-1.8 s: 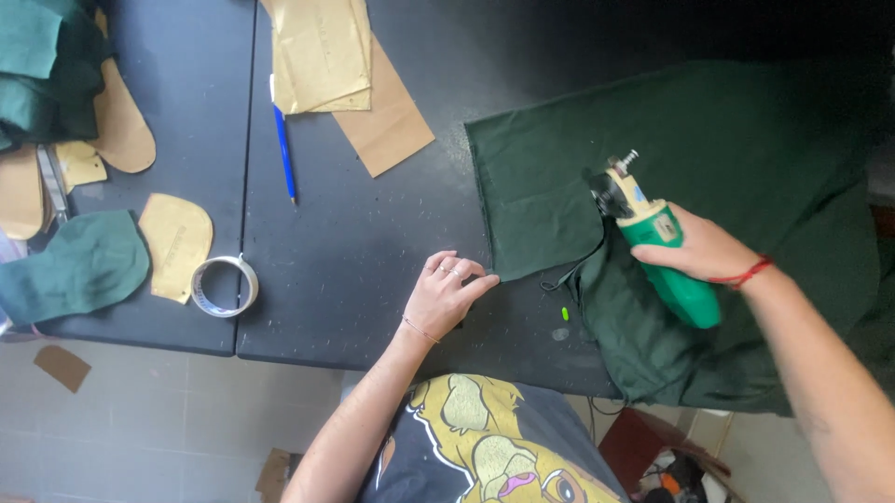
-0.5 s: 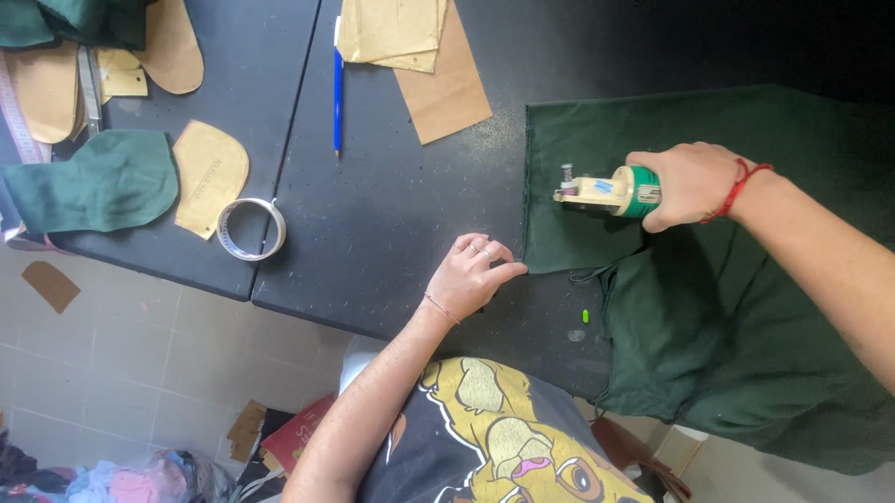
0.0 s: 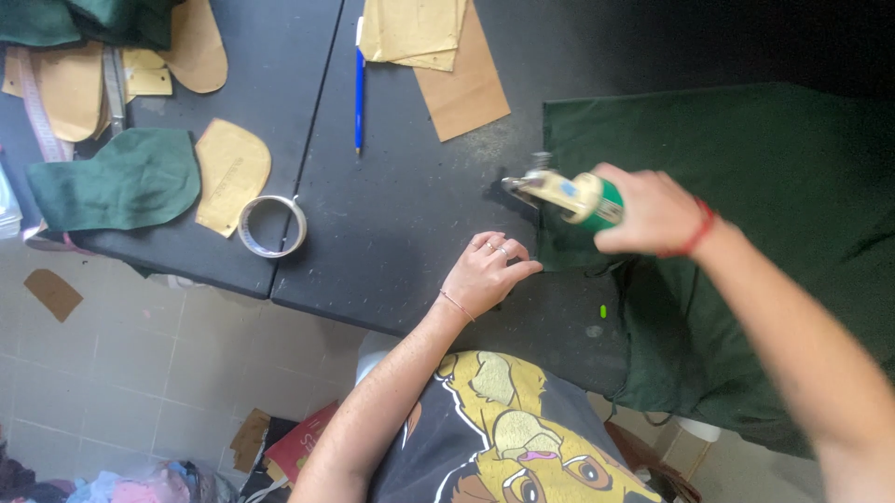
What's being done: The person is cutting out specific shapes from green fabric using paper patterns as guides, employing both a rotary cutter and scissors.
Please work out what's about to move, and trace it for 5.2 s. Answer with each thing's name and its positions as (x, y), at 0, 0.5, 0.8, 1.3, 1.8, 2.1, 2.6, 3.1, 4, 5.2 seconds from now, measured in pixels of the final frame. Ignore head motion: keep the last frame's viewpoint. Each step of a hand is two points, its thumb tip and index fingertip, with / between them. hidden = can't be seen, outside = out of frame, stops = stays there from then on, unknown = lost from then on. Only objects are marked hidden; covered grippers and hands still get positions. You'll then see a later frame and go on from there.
green electric rotary cutter: (576, 197) (593, 355) (590, 334) (579, 293) (557, 259) (588, 288) (618, 314) (602, 389) (527, 363) (589, 309)
small rounded green fabric piece: hidden (581, 233) (581, 233) (581, 233) (581, 233) (581, 233) (581, 233) (583, 238) (552, 239) (551, 240)
narrow green fabric scrap: hidden hidden hidden hidden (509, 262) (266, 323) hidden hidden hidden hidden
left hand: (529, 264)/(531, 267) (525, 267)/(526, 271) (521, 269)/(528, 271) (520, 269)/(523, 271) (489, 272)/(499, 271) (242, 337)/(239, 348) (181, 251)/(195, 248) (527, 240)/(526, 216) (513, 293)/(534, 288) (507, 287)/(524, 282)
right hand: (598, 244)/(591, 191) (570, 374)/(593, 343) (564, 349)/(589, 324) (549, 309)/(578, 281) (539, 281)/(557, 244) (549, 314)/(565, 289) (586, 321)/(604, 309) (565, 389)/(594, 379) (507, 343)/(533, 355) (557, 286)/(580, 298)

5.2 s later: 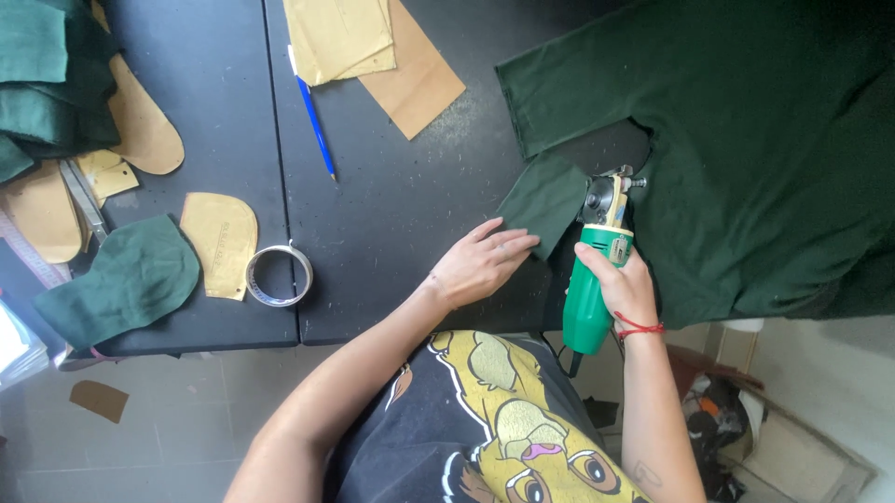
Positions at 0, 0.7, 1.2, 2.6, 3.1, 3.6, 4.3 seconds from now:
green electric rotary cutter: (600, 257) (636, 182) (649, 155) (685, 41) (673, 158) (602, 210) (569, 147)
small rounded green fabric piece: (543, 203) (456, 238) stops
left hand: (516, 262)/(530, 252) (556, 154)/(577, 127) (553, 147)/(569, 132) (542, 136)/(568, 117) (534, 151)/(532, 153) (524, 154)/(519, 152) (524, 151)/(517, 156)
right hand: (562, 247)/(588, 248) (607, 171)/(628, 178) (607, 140)/(632, 155) (660, 52)/(669, 47) (650, 185)/(664, 148) (574, 229)/(596, 203) (535, 165)/(561, 139)

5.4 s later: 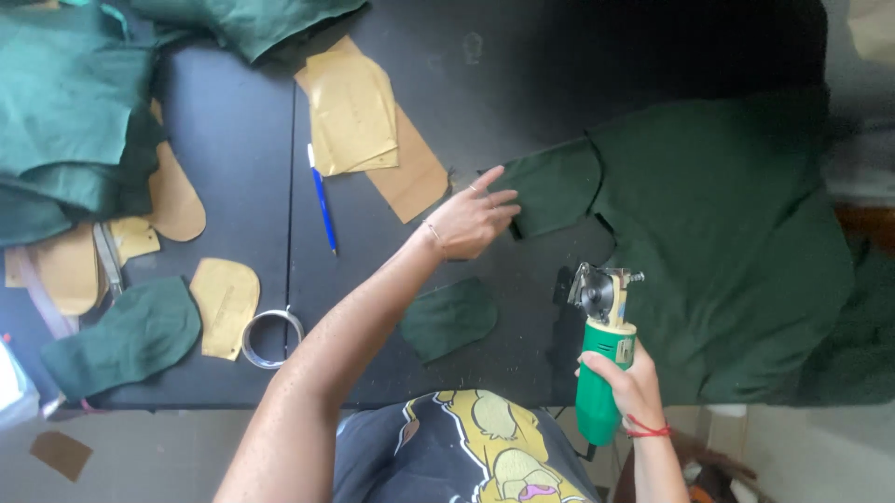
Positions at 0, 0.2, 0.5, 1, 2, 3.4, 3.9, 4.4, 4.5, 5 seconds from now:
green electric rotary cutter: (604, 349) (597, 369) (576, 398) (568, 365) (594, 307) (627, 296) (581, 308) (472, 373) stops
folded rounded green fabric piece: (548, 189) (546, 201) (540, 241) (540, 239) (536, 236) (530, 248) (277, 360) outside outside outside
orange-handled scissors: (109, 261) (109, 261) (109, 261) (109, 261) (109, 261) (109, 261) (109, 261) (109, 261) (109, 261) (127, 293)
left hand: (496, 230)/(504, 226) (505, 256)/(517, 247) (523, 312)/(529, 309) (526, 311)/(545, 296) (523, 310)/(542, 295) (502, 287)/(481, 256) (283, 337)/(268, 342) outside outside outside
right hand: (585, 355)/(594, 344) (578, 373)/(585, 361) (555, 395)/(565, 386) (538, 351)/(566, 350) (565, 302)/(585, 303) (597, 308)/(640, 288) (573, 314)/(610, 289) (121, 361)/(89, 320) (148, 337)/(113, 295) (98, 323)/(105, 313)

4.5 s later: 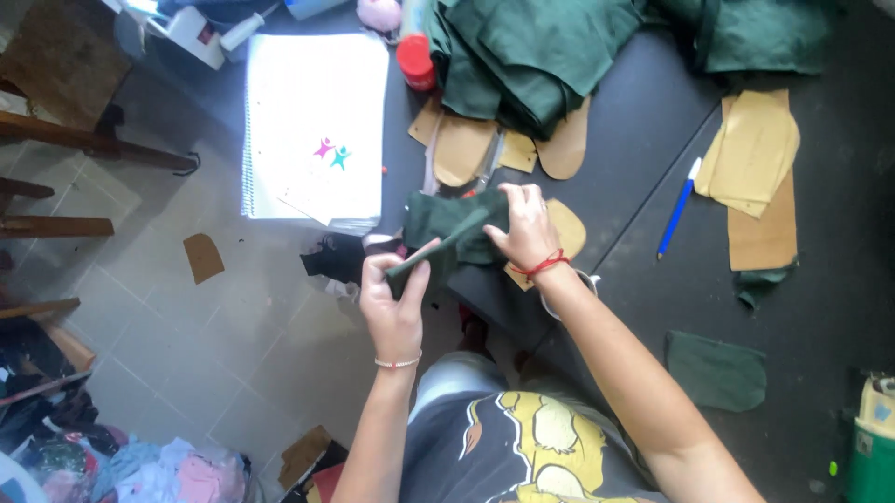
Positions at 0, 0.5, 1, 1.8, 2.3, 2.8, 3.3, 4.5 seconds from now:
folded rounded green fabric piece: (441, 249) (365, 261) (403, 245) (472, 232) (490, 251) (494, 252) (496, 254) (524, 265)
orange-handled scissors: (488, 168) (478, 187) (484, 186) (521, 198) (554, 206) (563, 206) (623, 316) (621, 346)
left hand: (429, 257)/(410, 265) (350, 256)/(338, 260) (391, 238)/(380, 244) (504, 283)/(500, 276) (478, 265)/(442, 241) (485, 271)/(452, 256) (478, 263)/(468, 234) (526, 313)/(521, 251)
right hand: (491, 231)/(501, 185) (467, 198)/(475, 194) (461, 205)/(483, 191) (523, 240)/(545, 209) (557, 248)/(571, 222) (574, 245)/(574, 217) (603, 359)/(604, 336) (686, 389)/(592, 385)

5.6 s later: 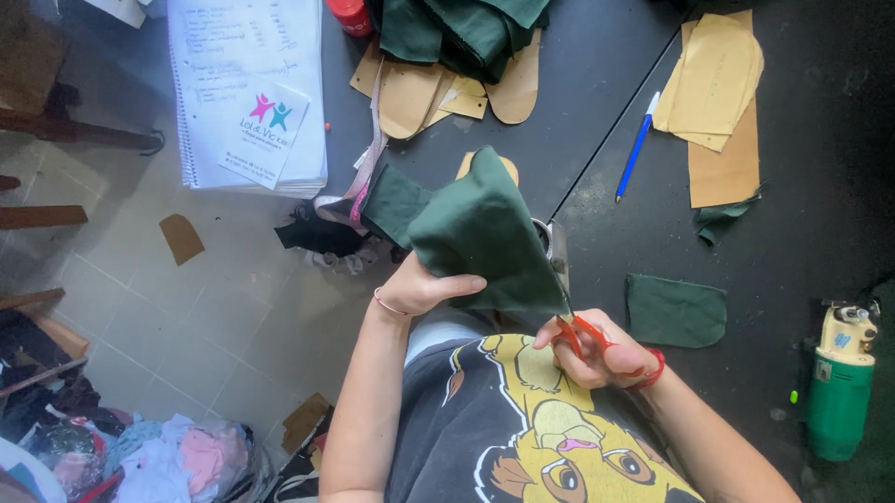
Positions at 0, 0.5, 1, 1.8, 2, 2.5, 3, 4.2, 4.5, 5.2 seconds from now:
folded rounded green fabric piece: (487, 238) (504, 248) (508, 257) (506, 251) (506, 254) (510, 260) (509, 265) (515, 48) outside outside
orange-handled scissors: (566, 310) (575, 300) (578, 299) (572, 304) (577, 294) (581, 291) (574, 295) (643, 250) (614, 261) (560, 236)
left hand: (486, 291)/(487, 242) (500, 297)/(506, 260) (509, 307)/(518, 281) (516, 303)/(513, 289) (511, 308)/(510, 296) (510, 309)/(511, 299) (503, 306)/(506, 296) (544, 54)/(540, 1) (511, 76)/(478, 42) (564, 238)/(571, 223)
right hand: (633, 358)/(540, 341) (632, 343)/(542, 334) (658, 338)/(541, 333) (653, 346)/(553, 342) (665, 333)/(548, 335) (677, 343)/(542, 329) (651, 336)/(542, 330) (619, 269)/(603, 264) (601, 298)/(614, 268) (580, 274)/(587, 252)

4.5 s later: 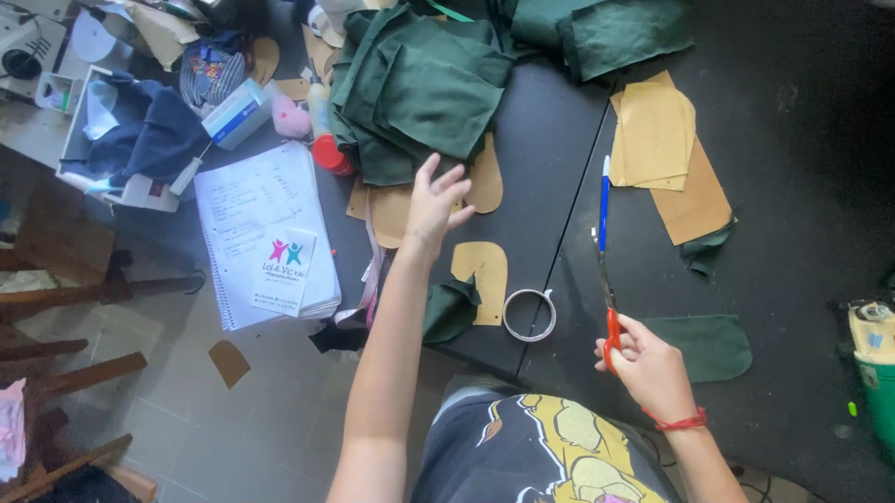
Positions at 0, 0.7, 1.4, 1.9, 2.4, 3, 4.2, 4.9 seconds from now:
green electric rotary cutter: (878, 370) (878, 370) outside (787, 393) (776, 366) (730, 295) stops
pointed green fabric scrap: (706, 250) (706, 250) (730, 245) (470, 389) hidden hidden hidden hidden
orange-handled scissors: (611, 307) (556, 293) stops
small neon green clip: (852, 408) (852, 408) (852, 408) (852, 408) (852, 408) hidden outside hidden
left hand: (466, 181)/(435, 157) (552, 301)/(555, 286) (706, 259)/(701, 253) (433, 413)/(435, 426) (504, 377)/(504, 372) (765, 348)/(793, 353) outside outside
right hand: (603, 349)/(609, 316) (581, 328)/(581, 306) (882, 385)/outside (759, 408)/(802, 379) (744, 373)/(803, 352) (800, 357)/(821, 342) outside outside

